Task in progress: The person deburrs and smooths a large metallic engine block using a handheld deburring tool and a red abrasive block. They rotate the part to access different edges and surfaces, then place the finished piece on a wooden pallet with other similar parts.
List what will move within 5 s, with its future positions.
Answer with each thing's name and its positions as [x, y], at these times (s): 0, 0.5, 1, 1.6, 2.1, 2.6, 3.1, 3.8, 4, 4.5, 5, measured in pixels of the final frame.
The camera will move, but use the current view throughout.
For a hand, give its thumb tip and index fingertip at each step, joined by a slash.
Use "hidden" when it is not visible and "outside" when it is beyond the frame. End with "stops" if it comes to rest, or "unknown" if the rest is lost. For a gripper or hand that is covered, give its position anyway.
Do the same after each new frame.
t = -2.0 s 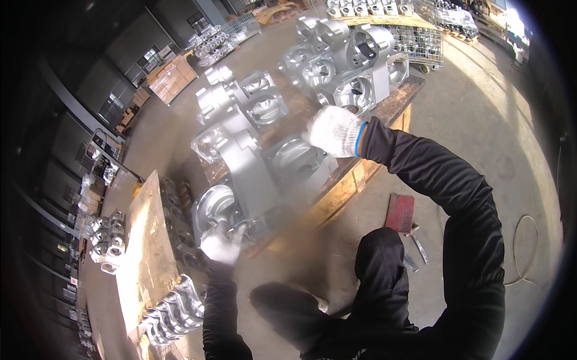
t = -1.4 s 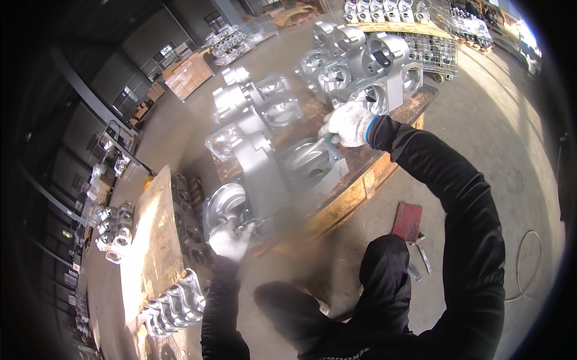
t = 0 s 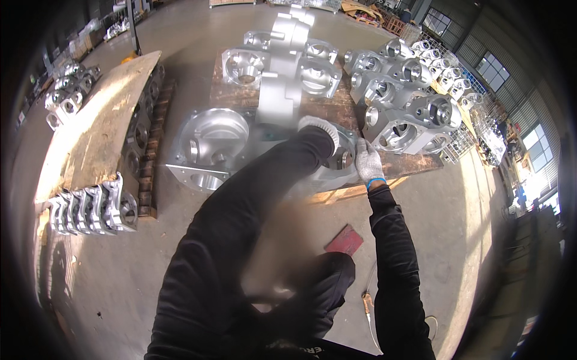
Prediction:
large silver metal engine casting: [269, 144] [269, 141] [269, 143] [269, 144] [280, 156] [272, 133] [282, 151] [269, 142] [270, 139] [277, 142] [277, 146]
metal hand file with green-black handle: hidden [297, 114] [299, 126] [295, 115] [329, 98] [321, 101] [290, 98] [363, 173] [360, 170] [367, 153] [359, 137]
left hand: [330, 143]/[325, 141] [338, 155]/[333, 149] [339, 147]/[337, 144] [334, 154]/[331, 153] [319, 141]/[316, 141] [344, 151]/[337, 143] [318, 115]/[331, 107] [218, 147]/[206, 133] [223, 146]/[211, 136] [228, 145]/[216, 146] [226, 144]/[217, 146]
right hand: [359, 135]/[357, 137] [360, 139]/[356, 142] [354, 143]/[357, 141] [359, 146]/[358, 140] [356, 138]/[357, 142] [357, 139]/[357, 141] [368, 132]/[382, 125] [363, 200]/[368, 183] [360, 196]/[363, 180] [369, 175]/[370, 159] [363, 166]/[363, 150]

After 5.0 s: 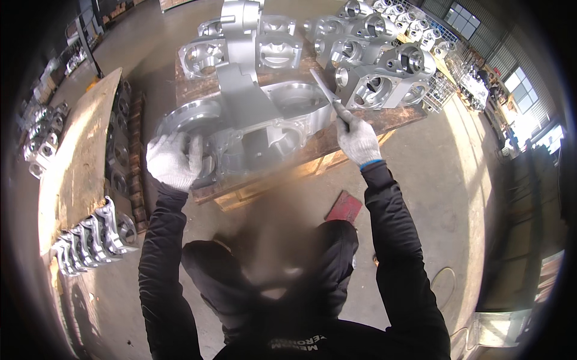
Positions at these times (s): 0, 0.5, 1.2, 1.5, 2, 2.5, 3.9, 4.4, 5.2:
large silver metal engine casting: [249, 126] [246, 121] [241, 122] [243, 120] [241, 127] [238, 129] [229, 134] [230, 135] [212, 138]
metal hand file with green-black handle: [332, 99] [330, 119] [305, 127] [302, 135] [310, 134] [290, 143] [212, 98] [207, 101] [161, 123]
left hand: [196, 136]/[188, 141] [202, 133]/[191, 139] [204, 131]/[193, 139] [206, 137]/[195, 145] [216, 162]/[203, 164] [216, 160]/[203, 164] [223, 164]/[207, 164] [226, 160]/[211, 159] [225, 162]/[205, 149]
right hand: [342, 126]/[338, 111] [336, 136]/[332, 121] [312, 152]/[308, 129] [313, 162]/[309, 141] [330, 157]/[323, 143] [309, 164]/[301, 147] [216, 105]/[213, 95] [216, 107]/[215, 97] [176, 120]/[173, 113]

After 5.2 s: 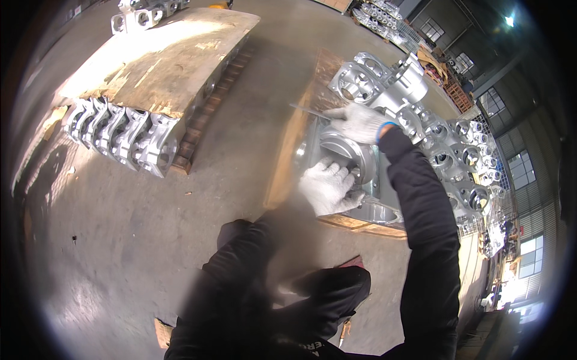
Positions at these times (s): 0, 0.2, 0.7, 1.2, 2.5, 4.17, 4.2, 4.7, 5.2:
large silver metal engine casting: [365, 171] [364, 173] [372, 177] [372, 186] [380, 170] [372, 175] stops
metal hand file with green-black handle: [317, 113] [316, 113] [316, 124] [311, 146] [303, 136] [291, 183] [293, 190] [364, 228] [368, 217]
left hand: [358, 193]/[351, 172] [360, 193]/[352, 173] [359, 190]/[350, 171] [359, 184]/[364, 176] [307, 229]/[322, 219] [336, 147]/[338, 127] [337, 148]/[342, 125] [350, 227]/[345, 238] [364, 212]/[355, 214]
right hand: [337, 127]/[330, 115] [333, 126]/[327, 115] [338, 137]/[328, 126] [347, 160]/[334, 143] [323, 162]/[314, 143] [298, 192]/[287, 195] [298, 200]/[287, 201] [363, 259]/[366, 246] [362, 242]/[361, 236]

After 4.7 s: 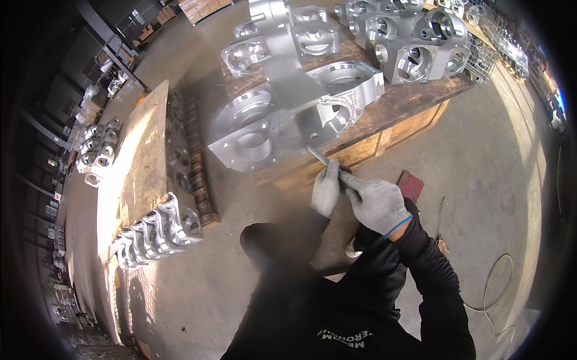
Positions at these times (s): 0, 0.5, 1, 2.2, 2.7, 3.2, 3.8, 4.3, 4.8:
metal hand file with green-black handle: [325, 161] [323, 148] [287, 153] [326, 213] [395, 117] [386, 89] [382, 103] [348, 163] [304, 207]
left hand: [331, 166]/[341, 177] [329, 143]/[332, 150] [229, 117]/[225, 112] [245, 119]/[237, 126] [242, 120]/[235, 128] [241, 120]/[239, 131] [248, 119]/[241, 131] [226, 108]/[221, 101] [235, 123]/[232, 120]
right hand: [351, 189]/[344, 175] [337, 175]/[336, 168] [310, 194]/[304, 176] [330, 226]/[322, 207] [390, 142]/[395, 124] [383, 108]/[384, 94] [375, 114]/[378, 102] [355, 194]/[357, 171] [312, 220]/[307, 198]

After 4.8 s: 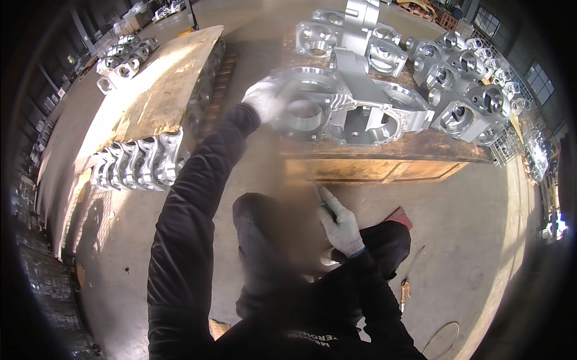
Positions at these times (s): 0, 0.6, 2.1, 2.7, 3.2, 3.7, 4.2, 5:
large silver metal engine casting: [350, 103] [351, 103] [304, 103] [356, 102] [355, 101] [347, 102] [349, 103] [361, 105]
metal hand file with green-black handle: [318, 193] [284, 155] hidden hidden hidden hidden hidden hidden
small handheld deburring tool: hidden hidden hidden hidden hidden hidden [357, 111] [433, 111]
left hand: [296, 87]/[290, 84] [295, 98]/[287, 86] [232, 91]/[230, 72] [314, 92]/[303, 89] [321, 119]/[307, 115] [326, 123]/[309, 116] [323, 122]/[310, 118] [315, 121]/[307, 114]
right hand: [321, 210]/[324, 187] [294, 187]/[285, 179] [357, 270]/[363, 270] [418, 103]/[423, 94] [347, 76]/[354, 76] [354, 89]/[362, 85] [360, 119]/[369, 114] [432, 116]/[431, 105]

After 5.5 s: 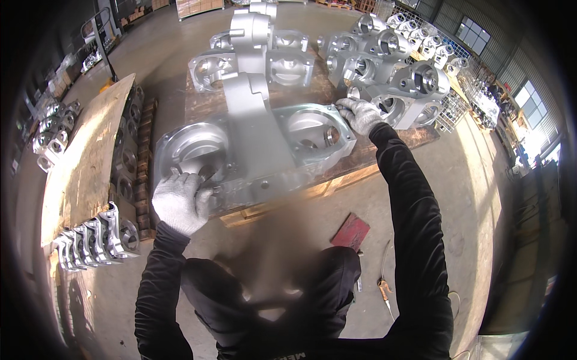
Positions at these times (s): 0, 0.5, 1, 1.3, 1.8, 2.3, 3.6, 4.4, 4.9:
small handheld deburring tool: [340, 107] [352, 122] [367, 147] [359, 151] [351, 156] [336, 163] [302, 177] [253, 194] [267, 200]
left hand: [207, 190]/[198, 181] [204, 189]/[195, 181] [207, 185]/[199, 180] [210, 185]/[199, 181] [214, 185]/[201, 184] [218, 185]/[203, 181] [216, 183]/[204, 179] stops
right hand: [341, 112]/[337, 106] [351, 125]/[346, 115] [366, 154]/[367, 144] [353, 151]/[360, 150] [347, 156]/[355, 154] [330, 164]/[342, 159] [296, 177]/[305, 169] [241, 188]/[249, 179] [258, 203]/[267, 192]

